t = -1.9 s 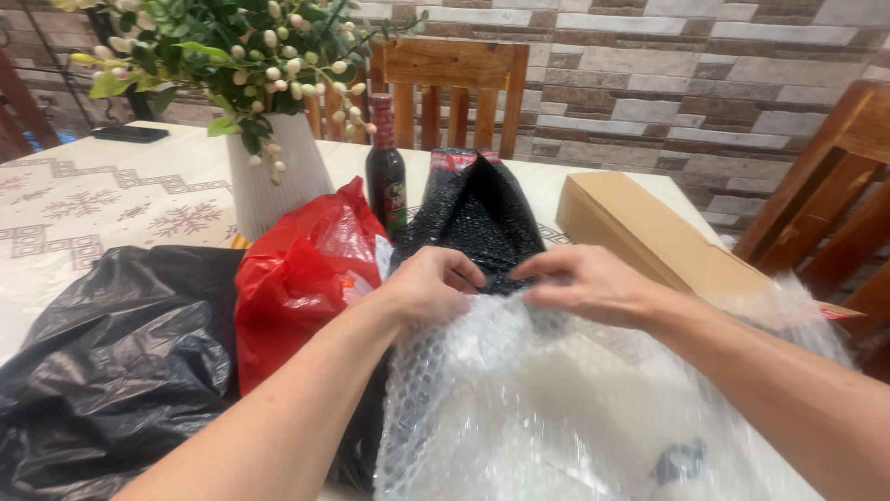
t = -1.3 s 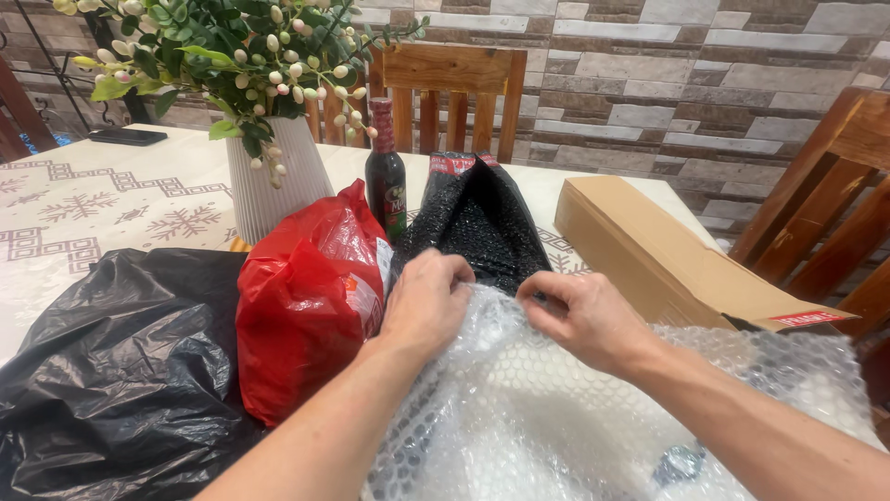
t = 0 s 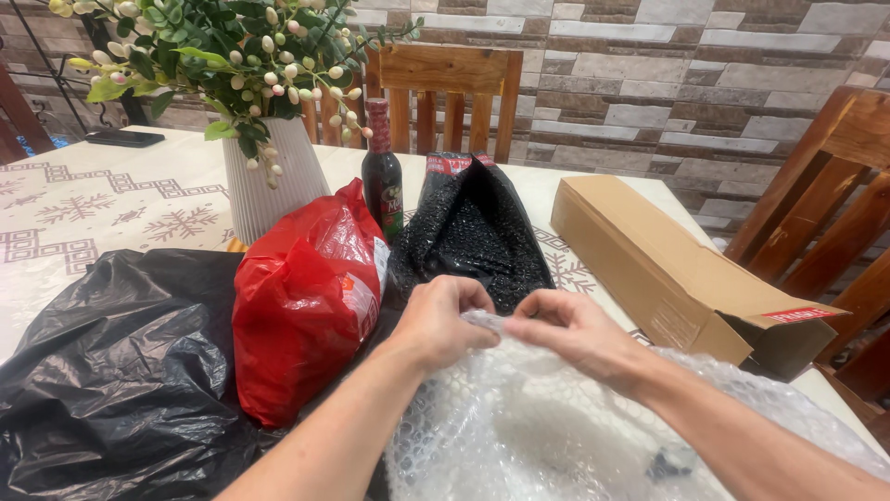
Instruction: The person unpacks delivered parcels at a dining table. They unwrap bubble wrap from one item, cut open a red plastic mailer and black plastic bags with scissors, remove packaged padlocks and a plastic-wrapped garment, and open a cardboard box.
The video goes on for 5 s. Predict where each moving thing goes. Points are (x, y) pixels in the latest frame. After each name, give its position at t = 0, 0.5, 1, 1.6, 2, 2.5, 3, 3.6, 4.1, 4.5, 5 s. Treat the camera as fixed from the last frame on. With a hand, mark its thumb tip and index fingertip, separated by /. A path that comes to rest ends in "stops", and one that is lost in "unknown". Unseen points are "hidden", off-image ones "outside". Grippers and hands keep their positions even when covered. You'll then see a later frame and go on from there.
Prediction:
clear bubble wrap sheet: (563, 424) (567, 425) (587, 411) (574, 411) (567, 414) (563, 412) (539, 373) (544, 378) (505, 247) (436, 222) (495, 207)
black bubble wrap pouch with red tape: (473, 230) (473, 230) (473, 230) (473, 230) (473, 230) (473, 230) (473, 230) (473, 230) (473, 230) (473, 230) (455, 159)
left hand: (489, 342)/(482, 322) (497, 340)/(501, 322) (497, 299)/(493, 281) (509, 306)/(499, 290) (505, 318)/(498, 301) (493, 305)/(498, 292) (416, 260)/(405, 291) (564, 297)/(558, 299) (493, 243)/(481, 253) (432, 239)/(428, 248) (491, 260)/(468, 244)
right hand: (513, 330)/(516, 335) (526, 341)/(508, 324) (519, 302)/(517, 304) (520, 305)/(532, 310) (523, 312)/(525, 316) (530, 302)/(528, 311) (588, 329)/(605, 320) (572, 276)/(560, 283) (545, 263)/(527, 249) (510, 261)/(514, 209) (521, 279)/(519, 246)

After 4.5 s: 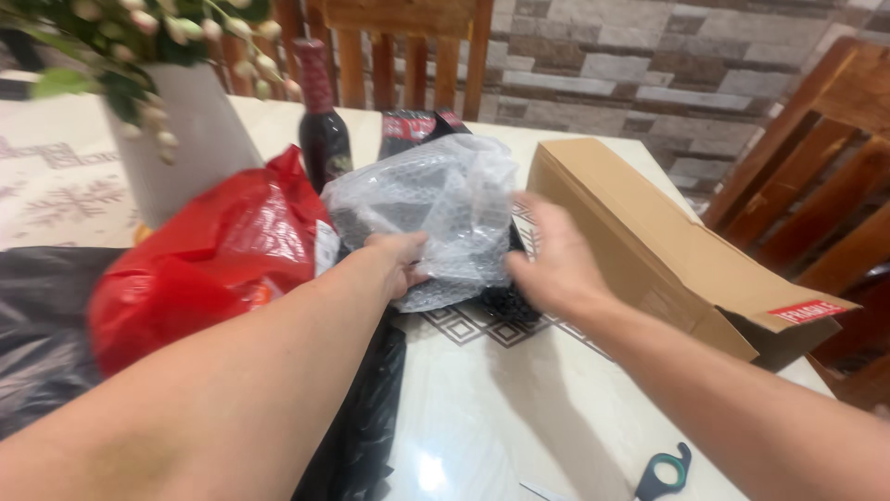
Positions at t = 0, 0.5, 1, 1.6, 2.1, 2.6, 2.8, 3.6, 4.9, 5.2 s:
clear bubble wrap sheet: (431, 216) (499, 196) (527, 195) stops
black bubble wrap pouch with red tape: (421, 132) (457, 141) (460, 154) stops
red plastic mailer: (222, 250) (222, 250) (222, 250) (338, 262) (483, 283) (601, 278) (617, 319) (592, 364) (553, 307) (517, 301)
scissors with dark green handles: (647, 487) (647, 487) (647, 487) (647, 487) (647, 487) (647, 487) (647, 487) outside outside outside
left hand: (427, 230)/(423, 239) (494, 257)/(468, 237) (392, 321)/(386, 271) (330, 274)/(292, 260) (453, 247)/(433, 234) (585, 277)/(538, 209) (578, 401)/(559, 313) (536, 307)/(500, 256) (664, 385)/(668, 344) (641, 327)/(634, 298)
right hand: (516, 261)/(522, 200) (526, 275)/(524, 237) (487, 345)/(472, 328) (401, 425)/(414, 367) (542, 334)/(509, 334) (628, 356)/(556, 355) (628, 372)/(572, 384) outside (710, 437)/(698, 408) outside

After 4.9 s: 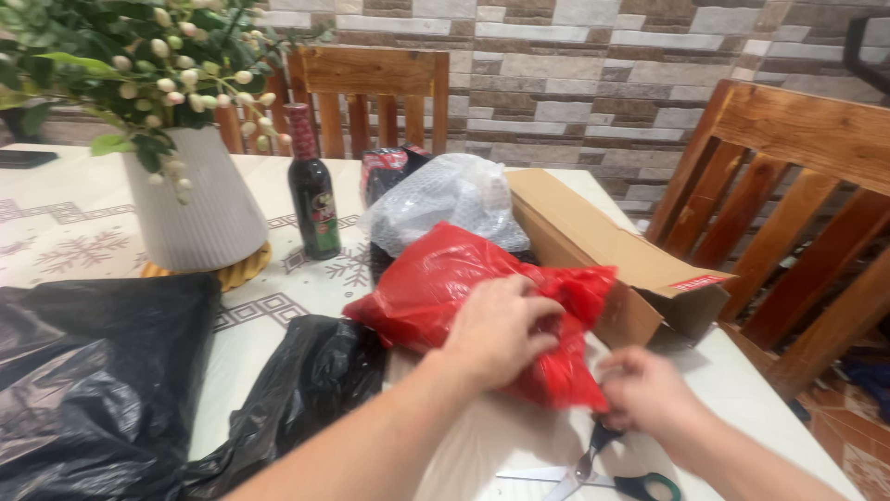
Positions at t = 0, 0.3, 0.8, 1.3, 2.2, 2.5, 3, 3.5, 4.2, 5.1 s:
red plastic mailer: (473, 299) (449, 300) (465, 298) (432, 285) (446, 287) (445, 285) (444, 289) (452, 293) (464, 296) (430, 284)
scissors with dark green handles: (581, 475) (579, 468) (622, 468) (673, 416) (607, 410) (639, 399) (637, 395) (562, 385) (429, 359) (404, 327)
left hand: (554, 343)/(556, 311) (540, 303)/(535, 282) (560, 401)/(572, 344) (542, 329)/(544, 316) (556, 357)/(568, 353) (549, 330)/(556, 320) (563, 369)/(569, 362) (359, 317)/(369, 322) (371, 331)/(364, 322) (399, 324)/(375, 294)
right hand: (604, 389)/(596, 369) (658, 499)/(617, 460) outside/(665, 483) (686, 466)/(665, 460) (617, 416)/(599, 454) (676, 405)/(615, 445) (618, 415)/(614, 428) (553, 409)/(563, 430) (442, 373)/(462, 398) (424, 312)/(450, 367)

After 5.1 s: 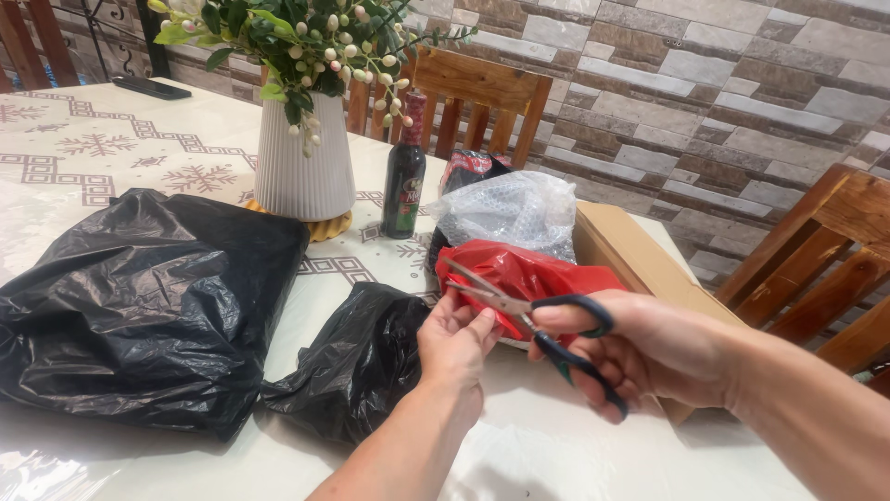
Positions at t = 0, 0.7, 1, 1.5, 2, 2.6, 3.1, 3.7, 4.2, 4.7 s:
red plastic mailer: (528, 281) (536, 280) (536, 281) (534, 282) (549, 302) (542, 311) (541, 312) (541, 316) stops
scissors with dark green handles: (520, 309) (541, 308) (540, 308) (537, 310) (510, 362) (478, 407) (482, 400) (504, 408) (490, 413) (482, 399)
left hand: (489, 310)/(468, 278) (510, 312)/(492, 280) (509, 313)/(495, 282) (507, 313)/(500, 282) (476, 341)/(459, 335) (439, 373)/(428, 376) (440, 356)/(442, 352) (469, 377)/(460, 373) (477, 401)/(473, 402) (482, 423)/(481, 410)
right hand: (544, 300)/(552, 357) (564, 306)/(575, 360) (559, 306)/(568, 361) (552, 310)/(570, 357) (497, 375)/(542, 398) (480, 450)/(523, 451) (475, 444)/(524, 448) (511, 450)/(561, 459) (506, 462)/(544, 451) (485, 442)/(523, 439)

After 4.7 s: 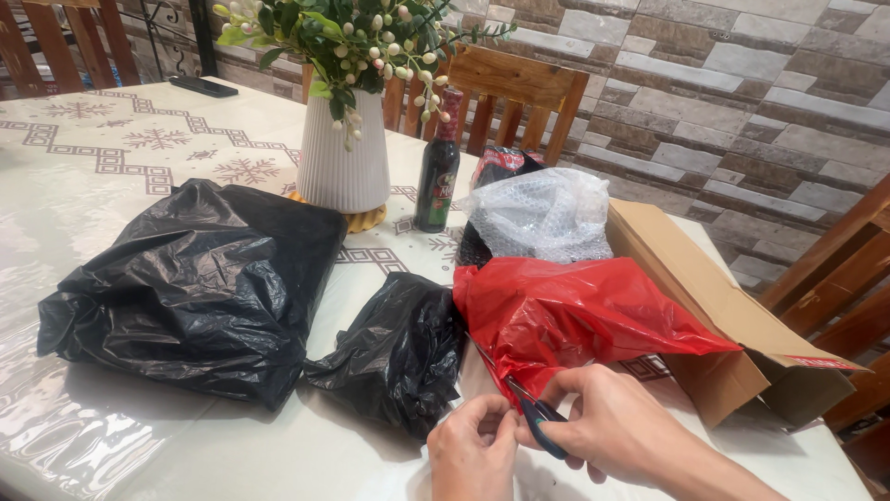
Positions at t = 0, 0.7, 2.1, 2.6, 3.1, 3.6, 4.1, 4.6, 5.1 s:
red plastic mailer: (577, 315) (577, 309) (582, 292) (568, 311) (581, 297) (599, 318) (591, 315) (599, 330) (567, 349)
scissors with dark green handles: (512, 388) (514, 372) (532, 318) (539, 476) (523, 443) stops
black taped bubble-wrap package: hidden hidden hidden hidden hidden (541, 283) (541, 283) (541, 283) (523, 334)
left hand: (510, 413)/(508, 402) (477, 357)/(468, 359) (493, 308)/(482, 299) (476, 317)/(463, 315) (487, 307)/(474, 285) (505, 307)/(524, 269) (476, 304)/(477, 266) (520, 310)/(516, 300) (555, 355)/(542, 327)
right hand: (515, 429)/(551, 431) (506, 400)/(538, 411) (528, 344)/(569, 348) outside/(605, 499) (553, 403)/(553, 397) (583, 265)/(574, 242) (604, 248)/(594, 238) (573, 257)/(566, 254) (613, 290)/(608, 283)

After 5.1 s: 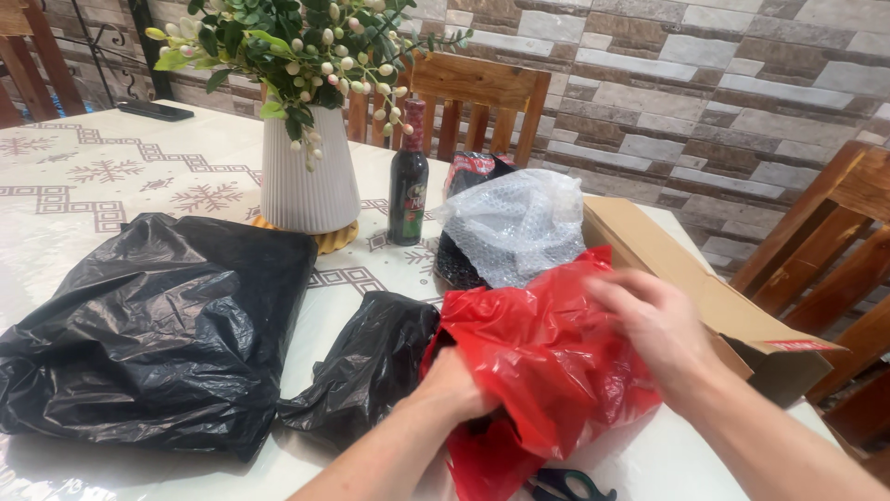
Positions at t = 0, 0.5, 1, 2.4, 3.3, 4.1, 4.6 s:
red plastic mailer: (549, 365) (537, 359) (531, 363) (607, 396) (614, 450) stops
black taped bubble-wrap package: (502, 357) (488, 411) hidden (438, 321) (505, 304) (527, 342) (523, 349)
left hand: (539, 369)/(524, 340) (511, 355)/(514, 364) (456, 341)/(460, 341) (405, 304)/(421, 303) (415, 279)/(423, 275) (418, 292)/(432, 303) (422, 289)/(414, 296)
right hand: (590, 297)/(586, 289) (636, 318)/(615, 345) (633, 320)/(614, 335) (664, 378)/(667, 369) (626, 279)/(613, 294) (642, 340)/(637, 335) (660, 338)/(649, 329)

